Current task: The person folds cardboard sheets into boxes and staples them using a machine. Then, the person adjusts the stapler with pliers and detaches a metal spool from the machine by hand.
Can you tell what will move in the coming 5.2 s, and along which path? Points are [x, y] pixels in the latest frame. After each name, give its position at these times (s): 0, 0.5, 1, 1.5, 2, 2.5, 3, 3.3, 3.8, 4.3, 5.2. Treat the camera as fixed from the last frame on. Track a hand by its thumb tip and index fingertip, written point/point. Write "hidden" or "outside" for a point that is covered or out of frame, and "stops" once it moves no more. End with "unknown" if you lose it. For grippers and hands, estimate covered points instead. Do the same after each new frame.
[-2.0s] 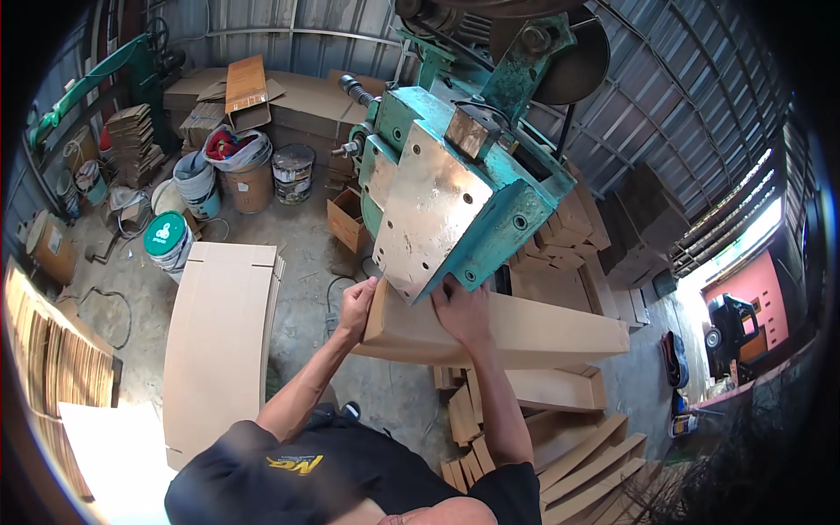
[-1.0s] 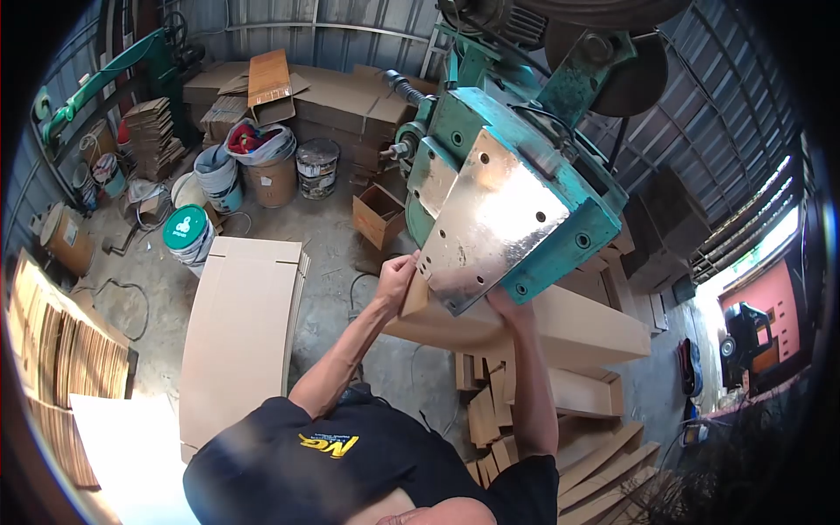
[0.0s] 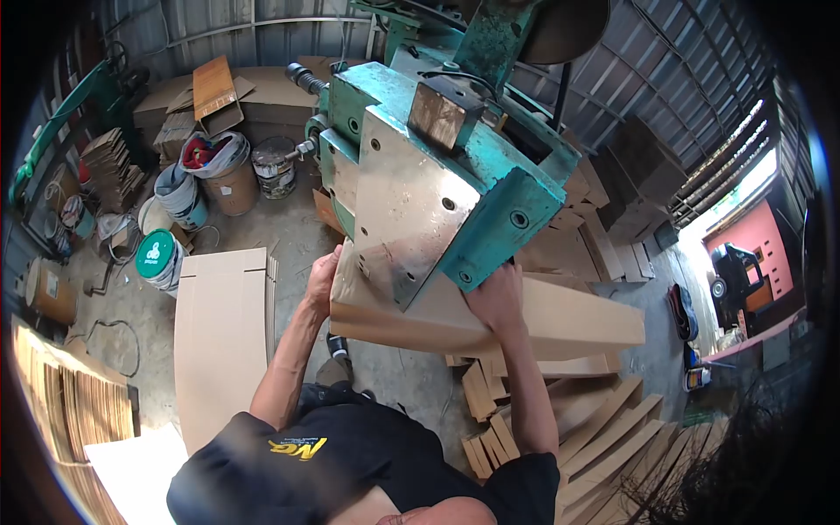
long brown cardboard box tray: [479, 319] [489, 338] [378, 401] [98, 481] [171, 475] [176, 446] [185, 460] [186, 462] [191, 457] [184, 456] [198, 463]
left hand: [336, 248]/[357, 255] [325, 279]/[344, 284] [185, 341]/[203, 367] [128, 506]/[128, 518] [157, 501]/[148, 485] [220, 479]/[221, 475] [256, 479]/[242, 467] [140, 458]/[119, 448] [118, 454]/[98, 448] [136, 471]/[129, 461] [151, 472]/[150, 463]
right hand: [457, 275]/[472, 272] [446, 303]/[469, 310] [284, 416]/[298, 388] outside/[176, 512] [271, 485]/[277, 479] [266, 459]/[282, 454] [278, 479]/[282, 461] [281, 462]/[283, 458] [283, 463]/[284, 460] [273, 458]/[280, 444] [261, 454]/[262, 424]

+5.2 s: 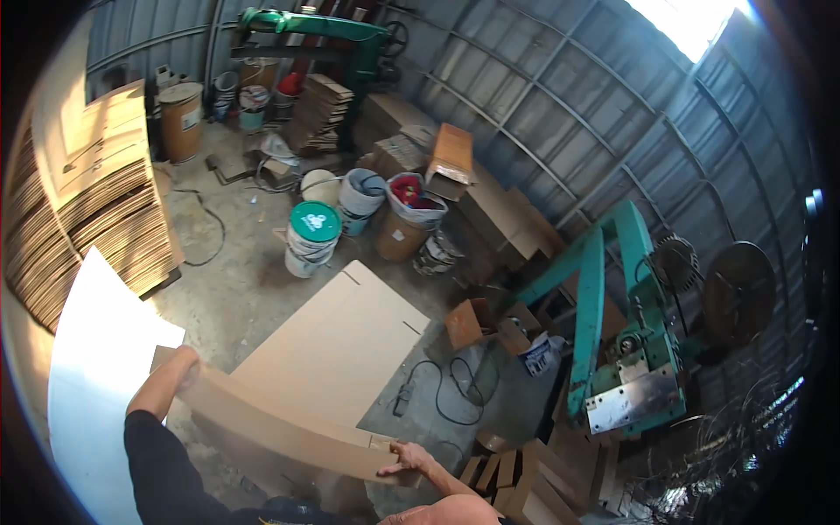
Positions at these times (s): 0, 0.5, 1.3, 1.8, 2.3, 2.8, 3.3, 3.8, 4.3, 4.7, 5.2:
long brown cardboard box tray: [282, 433] [249, 410] [262, 428] [375, 467] [529, 427] [555, 400] [557, 399] [553, 398] [543, 379] [528, 368] [524, 367]
left hand: [190, 383]/[193, 373] [375, 467]/[380, 465] [375, 453]/[371, 452] [463, 480]/[447, 477] [552, 428]/[531, 412] [583, 396]/[562, 384] [586, 393]/[563, 380] [583, 391]/[561, 380] [588, 372]/[566, 362] [579, 363]/[556, 353] [570, 360]/[551, 347]
right hand: [382, 471]/[393, 449] [358, 465]/[370, 450] [403, 452]/[407, 461] [483, 482]/[473, 489] [586, 475]/[575, 480] [601, 434]/[594, 441] [601, 428]/[596, 432] [597, 427]/[593, 430] [592, 412]/[585, 404] [589, 408]/[580, 400] [575, 406]/[566, 398]

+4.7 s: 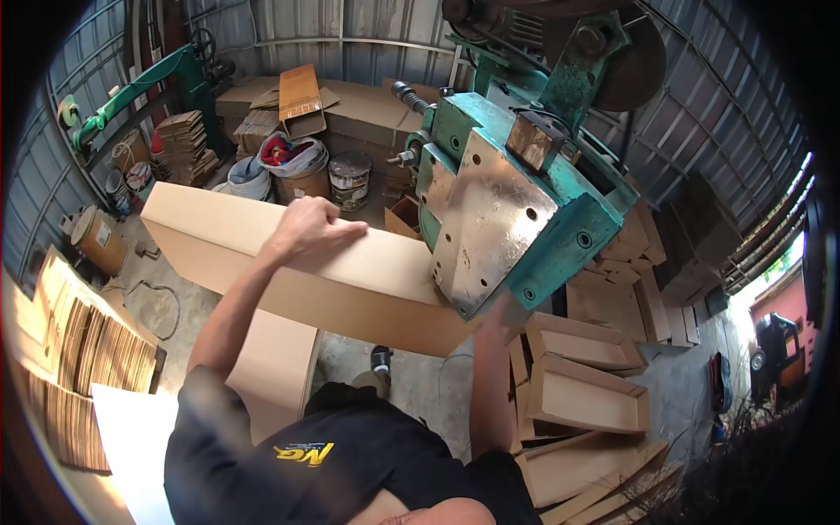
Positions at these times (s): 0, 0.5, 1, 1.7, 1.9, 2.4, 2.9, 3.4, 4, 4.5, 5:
long brown cardboard box tray: [308, 269] [298, 271] [300, 285] [275, 354] [273, 353] [256, 359] stops
left hand: [361, 228]/[317, 234] [344, 231]/[301, 230] [336, 256]/[297, 252] [299, 344]/[271, 343] [286, 338]/[263, 345] stops
right hand: [495, 272]/[483, 264] [472, 277]/[460, 270] [468, 309]/[461, 297] [412, 370]/[412, 360] [414, 365]/[413, 357] [388, 367]/[385, 364] [377, 371]/[375, 368] [381, 370]/[380, 367] [380, 373]/[378, 370] [378, 372]/[376, 370] [370, 378]/[369, 376]

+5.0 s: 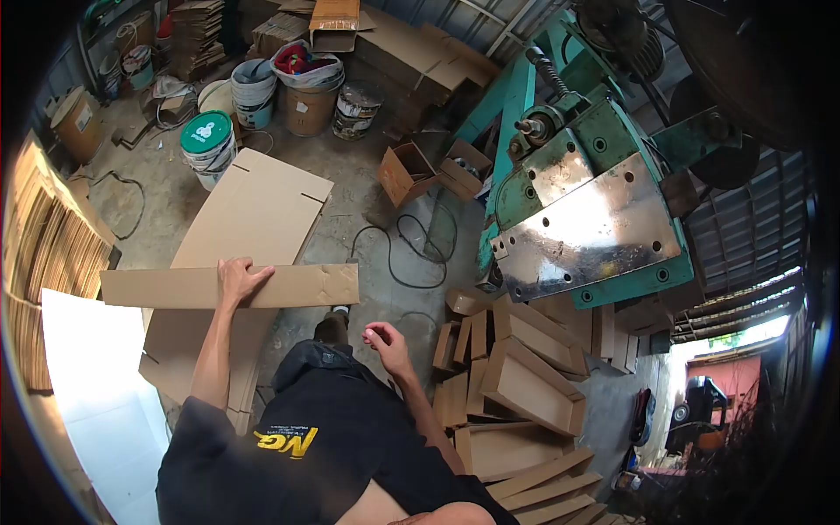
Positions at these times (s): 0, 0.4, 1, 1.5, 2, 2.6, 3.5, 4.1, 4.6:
long brown cardboard box tray: [230, 287] [230, 285] [233, 302] [215, 277] [205, 280] stops
left hand: [271, 270]/[248, 276] [271, 271]/[248, 278] [261, 332]/[252, 321] [246, 318]/[244, 304] [203, 436]/[205, 430] [264, 523]/[265, 522] [176, 483]/[178, 480] [178, 484]/[180, 481] [186, 476]/[188, 475]
right hand: [368, 331]/[365, 328] [366, 341]/[365, 338] [360, 364]/[358, 360] [295, 413]/[294, 409] [273, 459]/[273, 455] [201, 457]/[204, 450] [192, 486]/[196, 480] [257, 478]/[263, 477] [257, 482]/[266, 478]

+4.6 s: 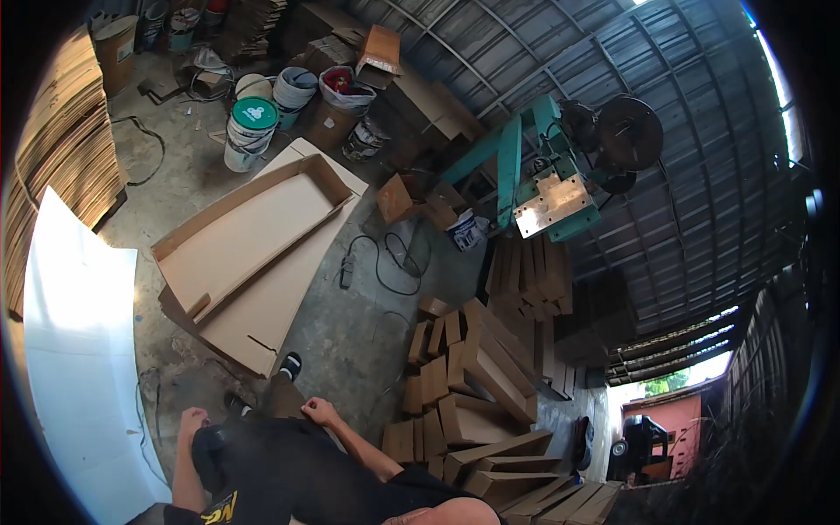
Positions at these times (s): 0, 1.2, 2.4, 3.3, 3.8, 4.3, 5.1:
left hand: [205, 412]/[206, 411] [331, 286]/[330, 286] [272, 303]/[274, 302] [212, 391]/[212, 389] [163, 411]/[164, 407] [337, 243]/[338, 240] [551, 131]/[545, 139]
right hand: [302, 406]/[308, 405] [381, 327]/[381, 332] [366, 326]/[364, 328] [330, 347]/[332, 349] [238, 383]/[240, 382] [370, 362]/[369, 364] [409, 338]/[405, 341]

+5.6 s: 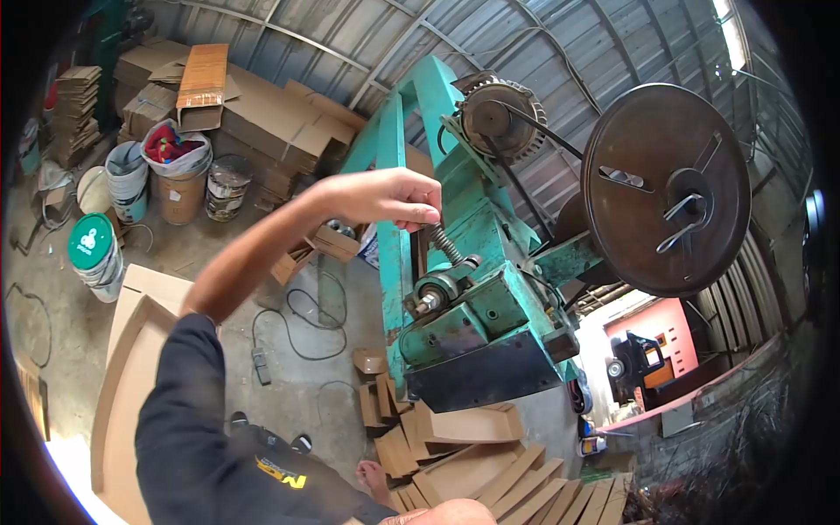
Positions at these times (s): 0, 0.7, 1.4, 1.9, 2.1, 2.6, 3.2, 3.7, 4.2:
metal adjusting knob on spring rod: [428, 218] [437, 226] [448, 239] [440, 228] stops
left hand: [437, 221]/[430, 225] [433, 224]/[433, 220] [430, 238]/[425, 234] [417, 244]/[418, 230] [427, 231]/[421, 226] [423, 233]/[425, 225] [418, 238]/[422, 231] stops
right hand: [360, 464]/[358, 464] [335, 458]/[333, 459] [339, 463]/[337, 465] [338, 466]/[337, 466] [335, 465]/[334, 465] [354, 458]/[352, 460] [349, 456]/[348, 457] stops

